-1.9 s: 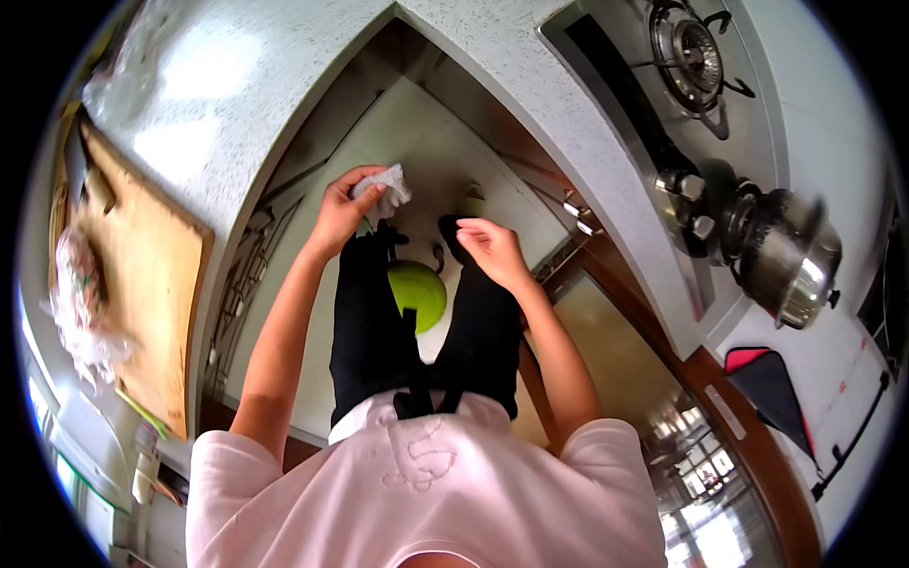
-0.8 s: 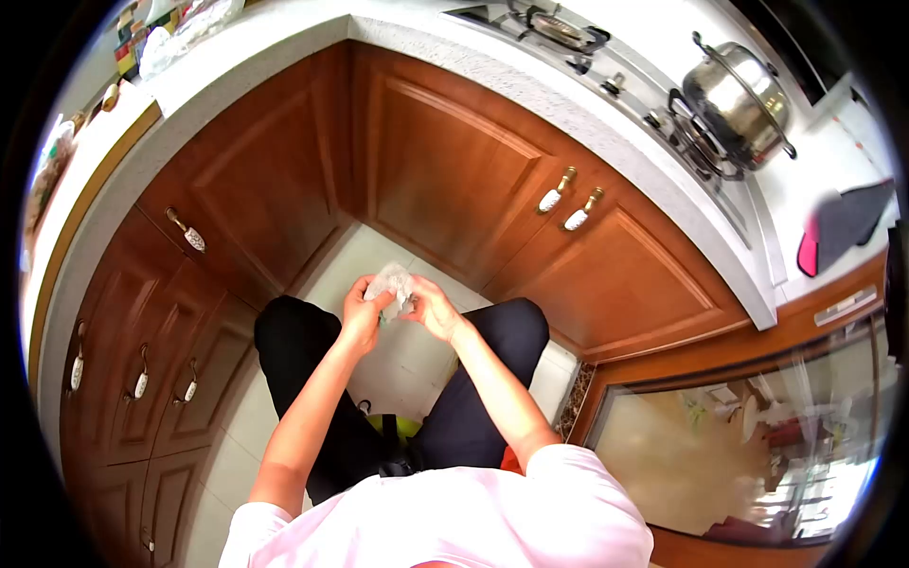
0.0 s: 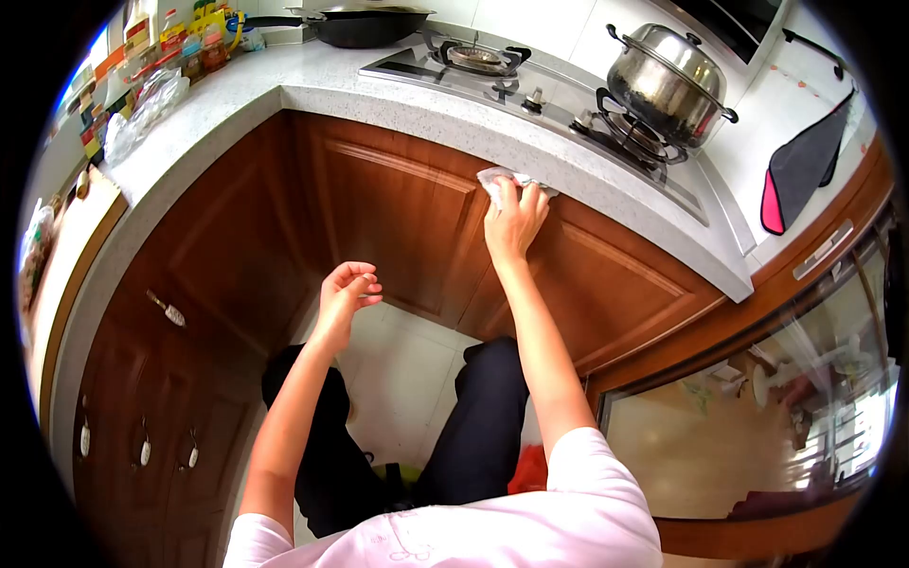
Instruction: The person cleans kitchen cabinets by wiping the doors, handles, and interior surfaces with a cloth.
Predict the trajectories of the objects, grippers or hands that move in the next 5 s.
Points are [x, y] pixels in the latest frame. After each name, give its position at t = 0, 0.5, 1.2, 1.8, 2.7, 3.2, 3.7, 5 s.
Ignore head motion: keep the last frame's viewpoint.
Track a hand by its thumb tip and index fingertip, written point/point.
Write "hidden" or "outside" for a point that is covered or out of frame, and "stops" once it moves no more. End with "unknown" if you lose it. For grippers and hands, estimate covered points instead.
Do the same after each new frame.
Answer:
white and green cleaning cloth: [511, 182] [417, 149] [422, 161] [309, 173] [316, 161] [320, 148] [461, 192] [495, 246]
left hand: [368, 275]/[373, 270] [362, 245]/[367, 244] [343, 219]/[350, 220] [299, 220]/[306, 217] [291, 215]/[298, 214] [295, 219]/[302, 217] [311, 225]/[317, 222] [334, 229]/[342, 227]
right hand: [496, 195]/[499, 182] [406, 165]/[404, 149] [413, 172]/[405, 163] [311, 191]/[308, 186] [324, 181]/[315, 167] [323, 167]/[317, 158] [461, 211]/[459, 199] [492, 256]/[498, 250]

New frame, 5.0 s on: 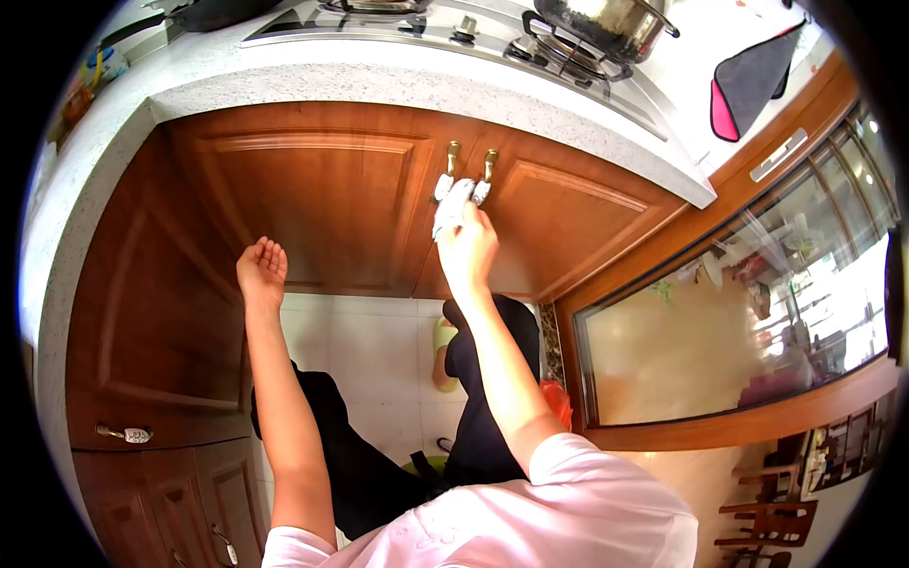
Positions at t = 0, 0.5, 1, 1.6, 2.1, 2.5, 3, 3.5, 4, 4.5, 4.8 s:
white and green cleaning cloth: [453, 206] [419, 168] [405, 146] [383, 222] [353, 218] [325, 150] [318, 172] [298, 212] [293, 241] [258, 232] [205, 148]
left hand: [257, 244]/[264, 237] [240, 251]/[246, 244] [230, 249]/[236, 240] [233, 244]/[240, 237] [234, 242]/[239, 237] [230, 243]/[236, 237] [220, 248]/[227, 243] [215, 247]/[222, 241] unknown
right hand: [454, 218]/[458, 210] [412, 194]/[421, 167] [413, 162]/[421, 140] [399, 224]/[403, 206] [356, 230]/[344, 223] [331, 157]/[317, 140] [321, 186]/[308, 177] [306, 228]/[290, 222] [304, 255]/[288, 246] [271, 247]/[252, 237] [222, 155]/[198, 148]

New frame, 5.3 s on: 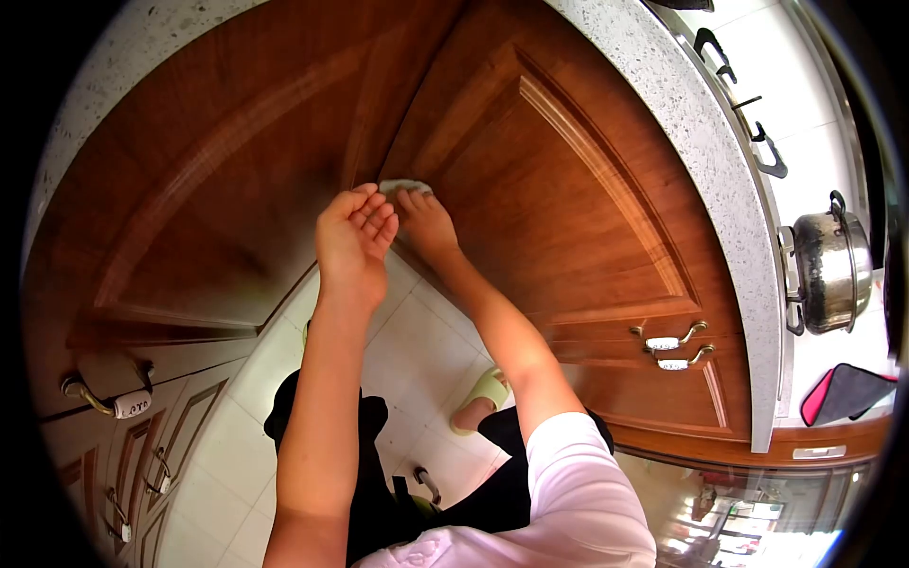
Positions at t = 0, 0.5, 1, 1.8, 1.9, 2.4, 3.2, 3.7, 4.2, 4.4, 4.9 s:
white and green cleaning cloth: [406, 187] [427, 122] [383, 224] [411, 207] [409, 240] [559, 188] [567, 212] [454, 271] [552, 252] [472, 282] [646, 287]
left hand: [362, 192]/[370, 188] [350, 192]/[357, 187] [332, 188]/[343, 181] [340, 191]/[348, 184] [346, 187]/[355, 181] [375, 191]/[380, 183] [375, 196]/[380, 189] [376, 195]/[383, 188] [427, 214]/[434, 205] [437, 219]/[441, 212] [469, 241]/[477, 233]
right hand: [406, 212]/[392, 188] [419, 151]/[406, 119] [383, 246]/[377, 232] [409, 230]/[401, 209] [405, 258]/[399, 239] [561, 206]/[556, 183] [561, 227]/[561, 209] [450, 286]/[444, 271] [540, 259]/[539, 256] [473, 300]/[463, 282] [636, 300]/[654, 292]

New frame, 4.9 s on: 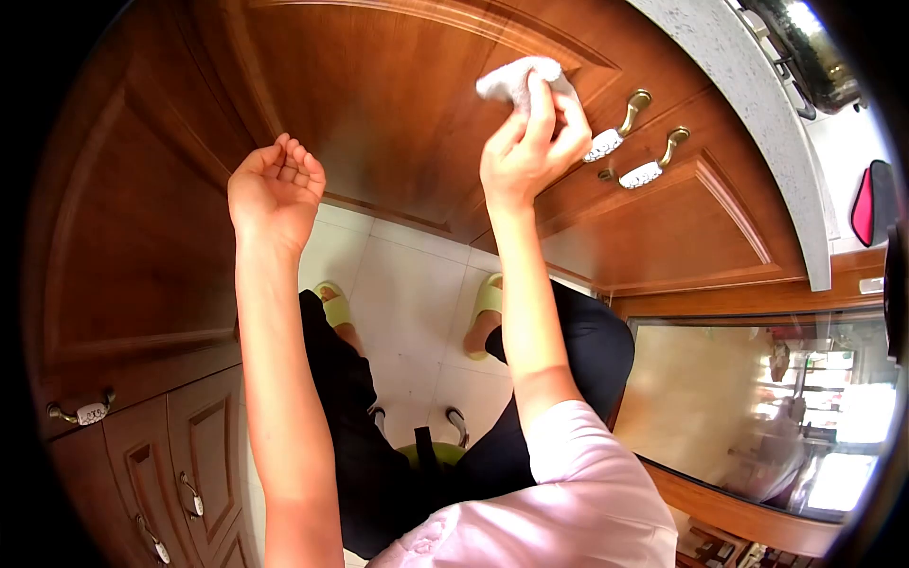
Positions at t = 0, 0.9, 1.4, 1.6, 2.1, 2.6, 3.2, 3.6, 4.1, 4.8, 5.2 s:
white and green cleaning cloth: [523, 81] [529, 129] [477, 214] [552, 162] [459, 229] [447, 163] [415, 115] [393, 212] [332, 155] [305, 170] [270, 163]
left hand: [278, 148]/[287, 138] [332, 141]/[340, 133] [353, 133]/[364, 127] [387, 123]/[381, 118] [396, 103]/[381, 107] [328, 113]/[340, 113] [253, 144]/[277, 138] [214, 172]/[236, 165] [204, 174]/[223, 167] [191, 189]/[212, 179] [183, 198]/[204, 188]
right hand: [526, 105]/[532, 79] [530, 146]/[527, 129] [475, 224]/[470, 210] [550, 178]/[544, 162] [461, 240]/[453, 228] [440, 171]/[435, 168] [419, 133]/[393, 116] [399, 227]/[385, 217] [340, 177]/[317, 164] [319, 189]/[303, 179] [275, 186]/[267, 178]

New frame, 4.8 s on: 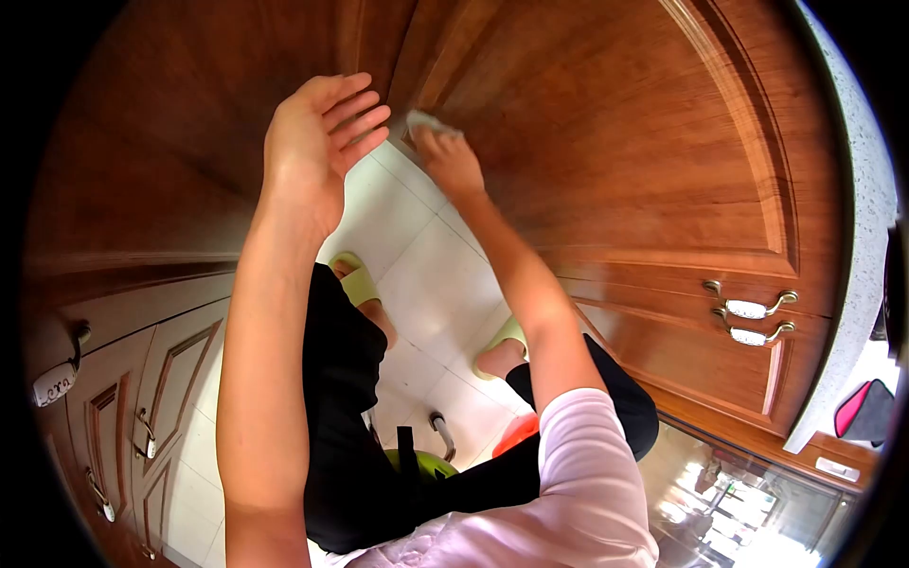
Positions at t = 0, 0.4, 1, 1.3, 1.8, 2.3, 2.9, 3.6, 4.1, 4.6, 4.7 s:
white and green cleaning cloth: [429, 124] [404, 96] [416, 153] [491, 221] [489, 176] [549, 271] [559, 265] [543, 257] [723, 312] [747, 418] [744, 471]
brown wooden cabinet door: [604, 142] [604, 142] [604, 142] [604, 142] [604, 142] [604, 142] [604, 142] [604, 142] [604, 142] [583, 164] [574, 162]
left hand: [333, 80]/[358, 83] [310, 84]/[337, 86] [349, 80]/[376, 86] [451, 98]/[467, 106] [549, 127]/[552, 131] [563, 138]/[559, 135] [641, 209]/[636, 213] [635, 200]/[623, 207] [755, 335]/[757, 304] [741, 411]/[735, 391] [717, 468]/[713, 447]
right hand: [433, 153]/[422, 133] [395, 125]/[391, 111] [414, 175]/[413, 163] [486, 241]/[485, 230] [460, 199]/[460, 191] [535, 285]/[536, 280] [544, 269]/[546, 259] [556, 262]/[555, 251] [729, 313]/[732, 302] [737, 424]/[755, 414] [730, 476]/[753, 469]

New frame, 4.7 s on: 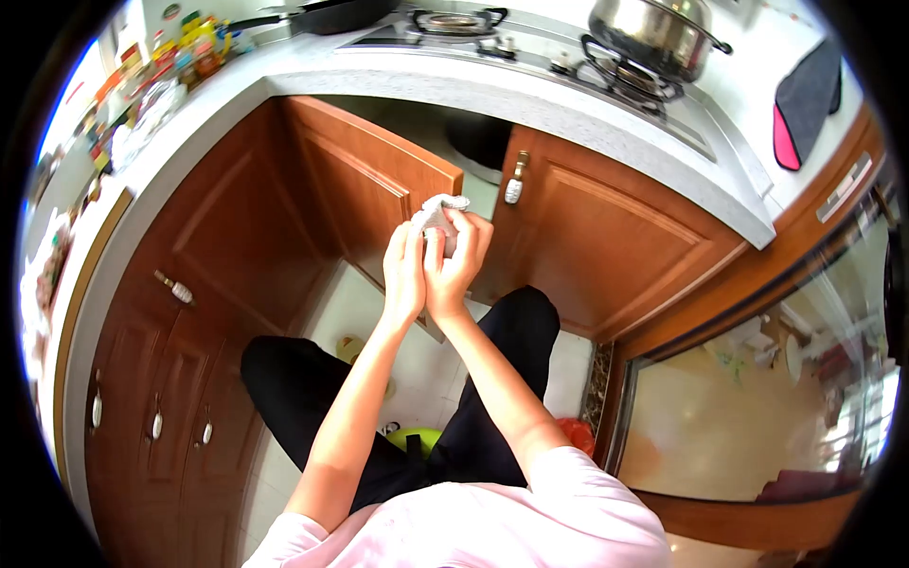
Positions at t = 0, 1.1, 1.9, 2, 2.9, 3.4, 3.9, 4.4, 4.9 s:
white and green cleaning cloth: [440, 217] [263, 101] [286, 319] [303, 334] [372, 386] [358, 337] [341, 313] [346, 259] [229, 285]
brown wooden cabinet door: [366, 199] [301, 242] [293, 229] [294, 247] [270, 312] [268, 323] [249, 312] [253, 317] [266, 267]
left hand: [415, 229]/[430, 231] [247, 311]/[260, 318] [249, 317]/[266, 301] [252, 324]/[262, 300] [310, 347]/[294, 333] [309, 355]/[287, 341] [284, 352]/[270, 355] [281, 359]/[261, 364] [280, 366]/[267, 368]
right hand: [437, 228]/[448, 212] [263, 106]/[272, 100] [286, 331]/[294, 321] [302, 342]/[310, 336] [368, 400]/[365, 395] [356, 328]/[352, 334] [341, 310]/[338, 306] [347, 258]/[349, 253] [227, 321]/[221, 290]

